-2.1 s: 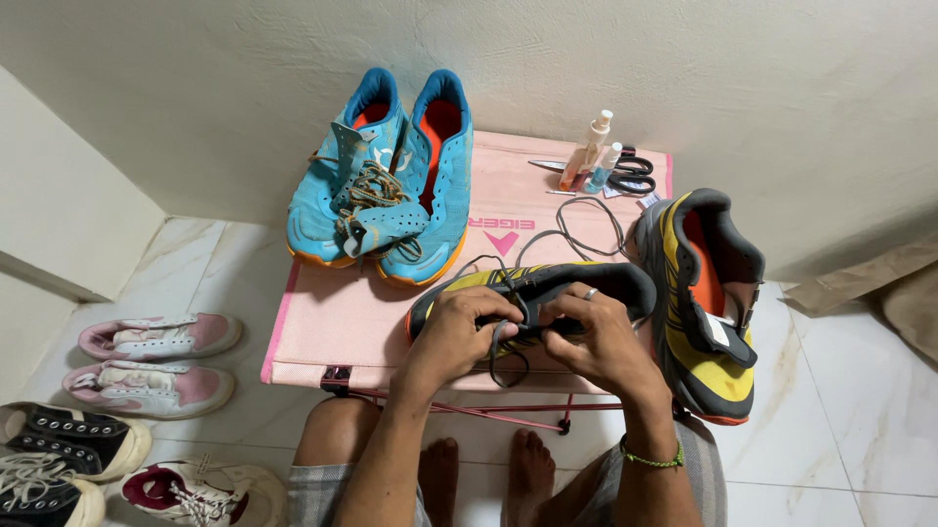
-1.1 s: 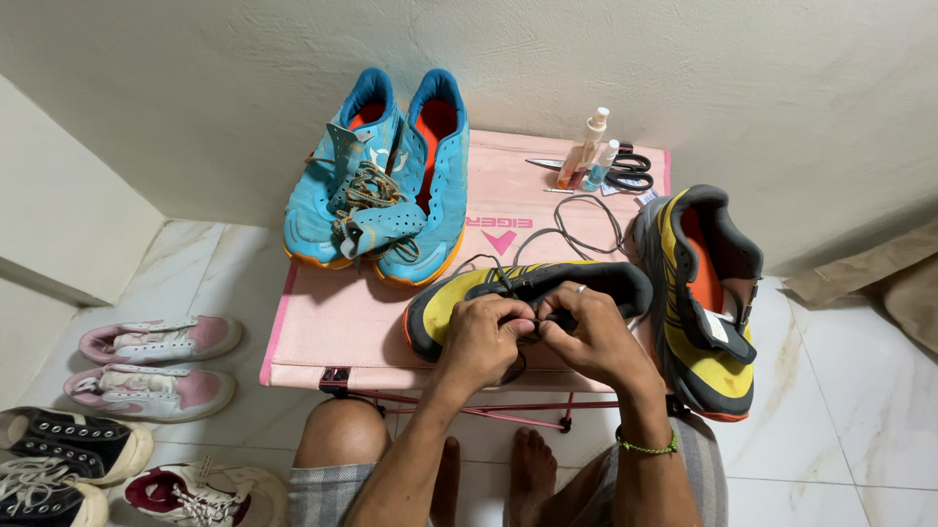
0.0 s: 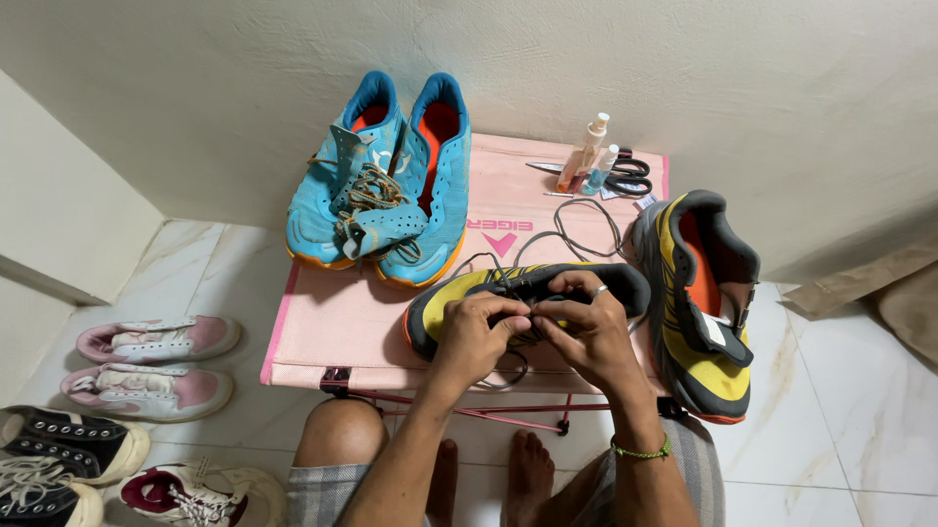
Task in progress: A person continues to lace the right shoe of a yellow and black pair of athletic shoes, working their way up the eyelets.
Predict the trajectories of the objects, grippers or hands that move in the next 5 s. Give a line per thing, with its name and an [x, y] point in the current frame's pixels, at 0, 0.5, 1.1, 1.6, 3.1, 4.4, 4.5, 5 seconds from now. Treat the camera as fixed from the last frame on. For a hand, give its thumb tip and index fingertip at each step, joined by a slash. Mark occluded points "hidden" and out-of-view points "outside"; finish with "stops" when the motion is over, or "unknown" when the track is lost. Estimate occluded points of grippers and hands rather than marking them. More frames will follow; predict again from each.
yellow and black athletic shoe: [528, 296] [527, 298] [527, 299] [528, 297] [528, 298] [524, 279] stops
left hand: [530, 313]/[531, 311] [515, 319]/[527, 303] [519, 324]/[527, 302] [524, 330]/[525, 305] [527, 337]/[525, 310] [550, 325]/[536, 306] [535, 310]/[536, 303] [530, 302]/[539, 298]
right hand: [539, 318]/[536, 310] [537, 319]/[535, 312] [540, 316]/[538, 316] [541, 322]/[546, 317] [559, 307]/[562, 302] [558, 301]/[570, 276] [560, 299]/[572, 267] [547, 301]/[556, 299]

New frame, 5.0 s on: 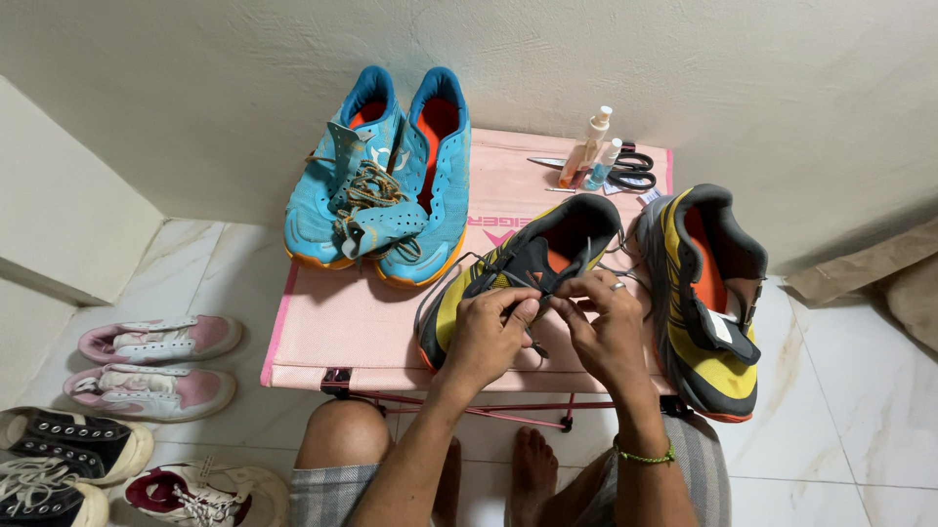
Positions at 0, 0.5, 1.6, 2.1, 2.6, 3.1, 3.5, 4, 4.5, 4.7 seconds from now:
yellow and black athletic shoe: [522, 275] [520, 275] [523, 255] [519, 260] [522, 261] [517, 260] [515, 259] [523, 267] stops
dark grey shoelace: [542, 296] [557, 294] [551, 298] [529, 283] [537, 269] [542, 270] [543, 273] [556, 276] [559, 275] [564, 275]
left hand: [531, 299]/[540, 295] [520, 326]/[521, 295] [529, 281]/[532, 275] [520, 284]/[524, 294] [527, 299]/[534, 287] [548, 306]/[541, 282] [534, 302]/[542, 296] [558, 314]/[553, 285] [566, 324]/[546, 275] [567, 296]/[557, 286]
right hand: [548, 298]/[557, 296] [565, 306]/[593, 289] [553, 311]/[555, 306] [583, 272]/[581, 266] [555, 248]/[557, 253] [558, 254]/[562, 246] [568, 250]/[568, 250] [584, 253]/[583, 253] [584, 254]/[581, 239] [575, 257]/[574, 252]

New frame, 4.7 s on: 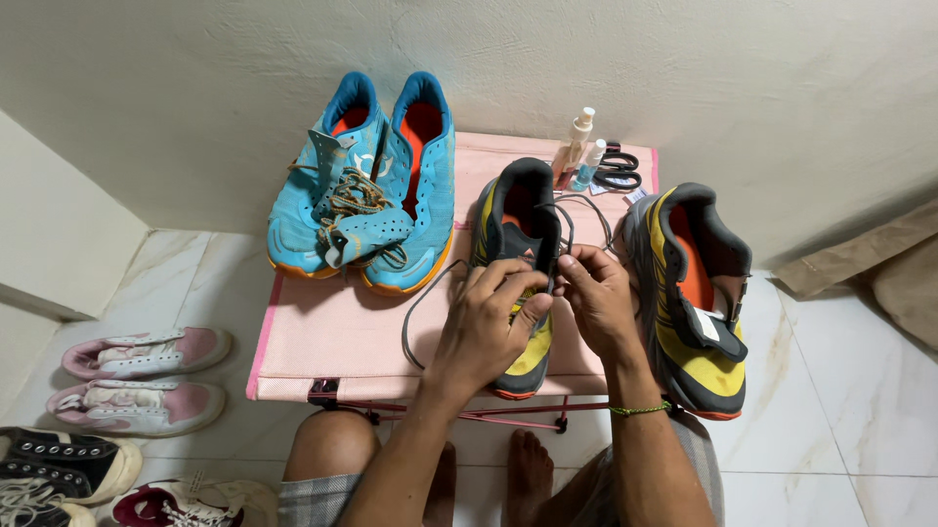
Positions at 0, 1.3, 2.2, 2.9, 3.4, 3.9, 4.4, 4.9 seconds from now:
left hand: [554, 300]/[544, 290] [541, 286]/[533, 284] [550, 290]/[546, 278] [549, 298]/[540, 292] [538, 298]/[530, 296] [531, 292]/[520, 296] stops

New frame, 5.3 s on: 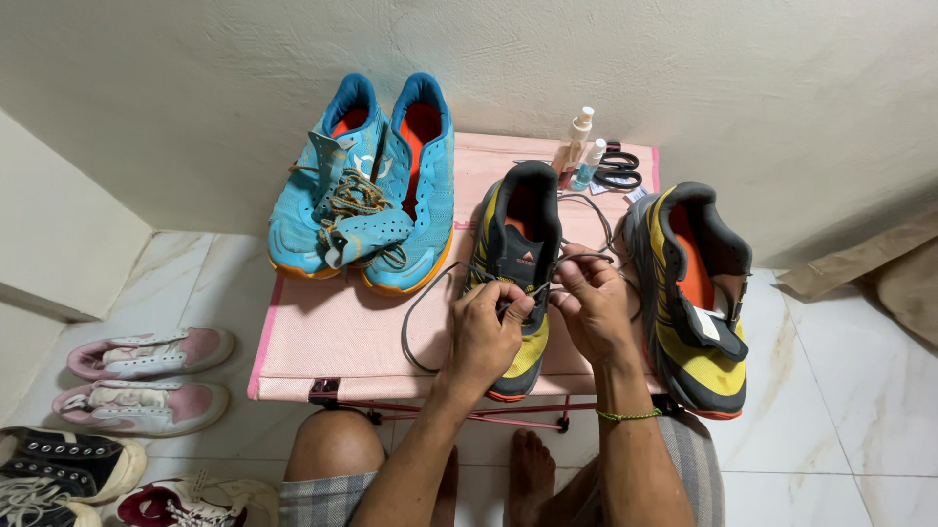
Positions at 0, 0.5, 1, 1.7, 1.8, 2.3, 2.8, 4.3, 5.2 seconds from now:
left hand: [532, 292]/[521, 298] [532, 292]/[521, 300] [531, 296]/[520, 300] [511, 307]/[513, 304] [505, 302]/[509, 301] [514, 308]/[506, 301] [511, 315]/[511, 316] [510, 324]/[492, 322] [498, 293]/[492, 303]

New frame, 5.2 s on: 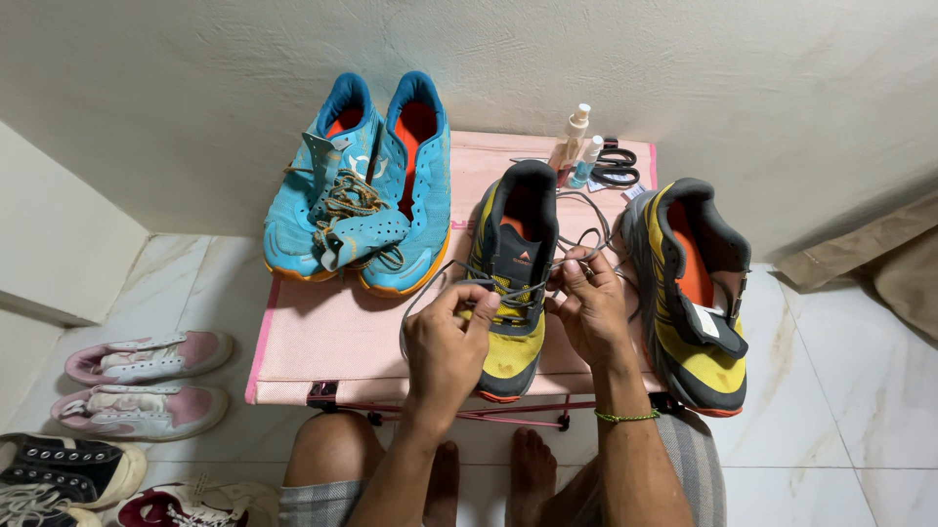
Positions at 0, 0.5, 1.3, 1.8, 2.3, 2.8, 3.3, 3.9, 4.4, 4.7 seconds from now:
left hand: [494, 293]/[489, 302] [462, 289]/[444, 277] [469, 287]/[484, 288] [459, 284]/[479, 296] [457, 279]/[478, 300] [480, 288]/[485, 311] [469, 281]/[478, 304] [468, 281]/[476, 297] [474, 284]/[478, 299] [476, 291]/[475, 301]

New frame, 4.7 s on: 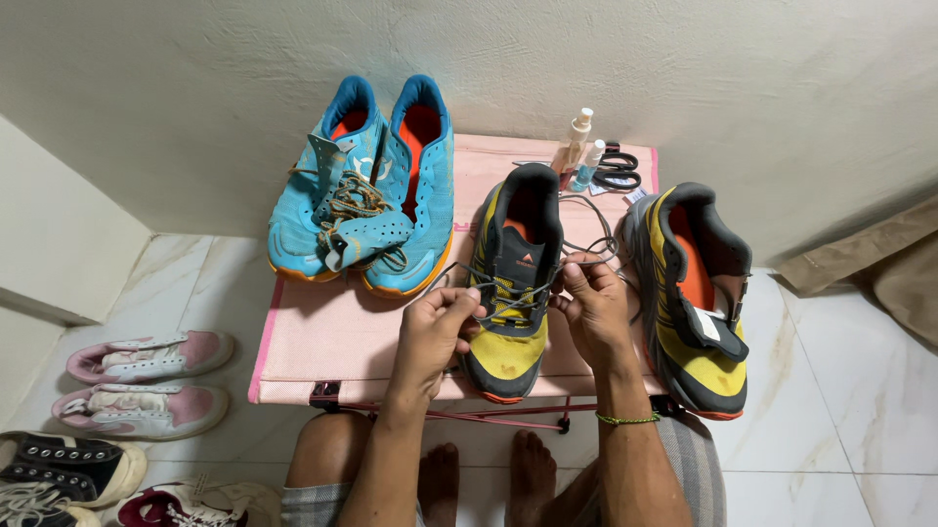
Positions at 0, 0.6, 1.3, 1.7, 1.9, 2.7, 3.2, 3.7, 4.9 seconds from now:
left hand: [479, 292]/[477, 302] [467, 308]/[458, 313] [474, 289]/[470, 280] [482, 296]/[474, 285] [479, 301]/[470, 295] [464, 290]/[476, 286] [465, 280]/[476, 289] [473, 283]/[478, 290] [482, 281]/[496, 280]
right hand: [568, 264]/[566, 259] [570, 263]/[569, 260] [570, 263]/[569, 259] [573, 261]/[571, 257] [574, 262]/[572, 258] [576, 261]/[573, 257] [579, 259]/[576, 255] [572, 261]/[570, 256] [586, 256]/[583, 254]

